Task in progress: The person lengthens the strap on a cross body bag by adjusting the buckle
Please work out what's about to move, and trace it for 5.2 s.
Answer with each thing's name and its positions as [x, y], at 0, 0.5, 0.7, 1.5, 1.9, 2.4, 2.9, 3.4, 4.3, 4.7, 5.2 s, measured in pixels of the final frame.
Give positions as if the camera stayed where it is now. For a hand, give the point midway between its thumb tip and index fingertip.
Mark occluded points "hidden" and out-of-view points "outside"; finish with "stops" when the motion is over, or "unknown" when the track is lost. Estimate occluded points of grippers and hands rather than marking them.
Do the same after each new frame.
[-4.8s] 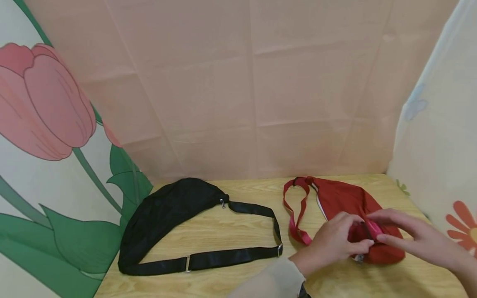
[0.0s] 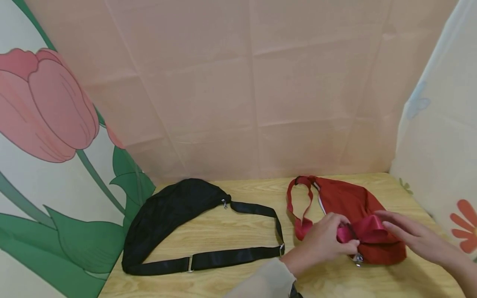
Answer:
red crossbody bag: [354, 209] [352, 209] [354, 209] [361, 212] [363, 212] [363, 214] [362, 213] [363, 213] [366, 212] stops
left hand: [364, 235] [357, 233] [353, 233] [343, 230] [342, 226] [340, 226] [338, 227] [338, 229] [335, 228] [338, 235] [343, 241]
right hand: [388, 221] [376, 237] [379, 236] [386, 234] [372, 232] [355, 238] [353, 241] [358, 241] [367, 241] [369, 242] [375, 245]

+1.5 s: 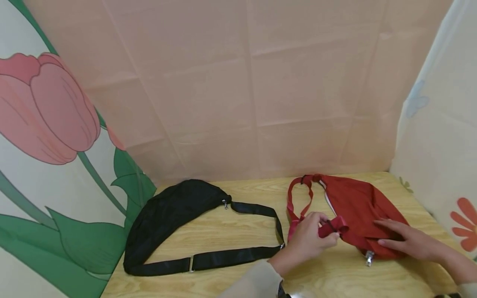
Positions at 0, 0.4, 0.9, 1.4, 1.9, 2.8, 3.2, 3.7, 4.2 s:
red crossbody bag: [361, 211] [362, 211] [363, 213] [362, 212] [363, 212] [365, 211] [367, 211] stops
left hand: [343, 229] [342, 225] [339, 225] [338, 226] [338, 229] [334, 228] [338, 234] [343, 240] [351, 254]
right hand: [386, 232] [372, 230] [355, 237] [353, 240] [358, 240] [367, 239] [369, 241] [375, 243] [380, 250]

